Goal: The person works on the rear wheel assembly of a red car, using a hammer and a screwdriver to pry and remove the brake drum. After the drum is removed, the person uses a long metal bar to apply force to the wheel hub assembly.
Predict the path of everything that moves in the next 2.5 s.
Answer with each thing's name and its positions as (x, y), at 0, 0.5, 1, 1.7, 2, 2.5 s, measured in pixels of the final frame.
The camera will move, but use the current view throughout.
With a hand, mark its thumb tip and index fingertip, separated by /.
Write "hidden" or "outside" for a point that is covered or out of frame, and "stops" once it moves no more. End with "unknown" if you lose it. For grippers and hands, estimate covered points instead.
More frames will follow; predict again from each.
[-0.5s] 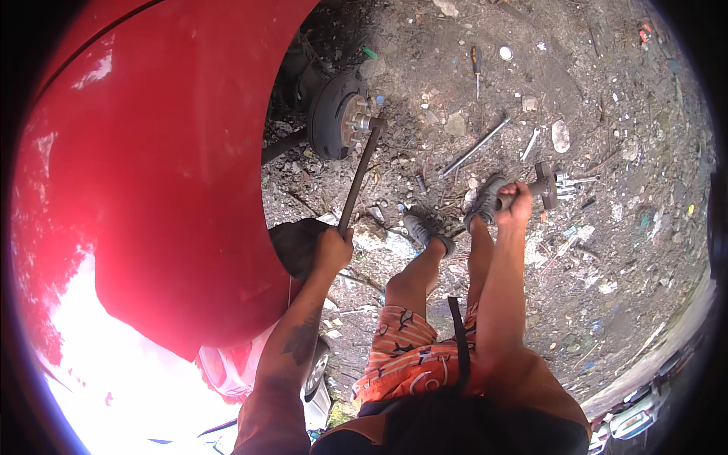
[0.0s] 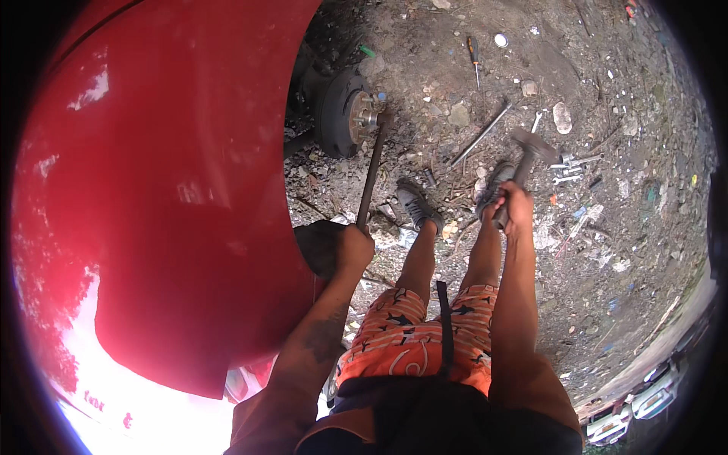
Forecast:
short sledge hammer: (524, 166) (432, 148) (413, 148) (421, 147) (507, 190) (589, 163)
long metal bar: (372, 172) (368, 172) (367, 172) (366, 172) (370, 170) (351, 166)
left hand: (368, 227)/(361, 236) (362, 224)/(354, 233) (361, 227)/(354, 237) (360, 224)/(353, 233) (361, 225)/(356, 233) (341, 219)/(336, 231)
right hand: (503, 182)/(502, 186) (416, 167)/(419, 170) (395, 171)/(399, 173) (413, 176)/(415, 177) (507, 188)/(510, 194) (580, 178)/(581, 183)

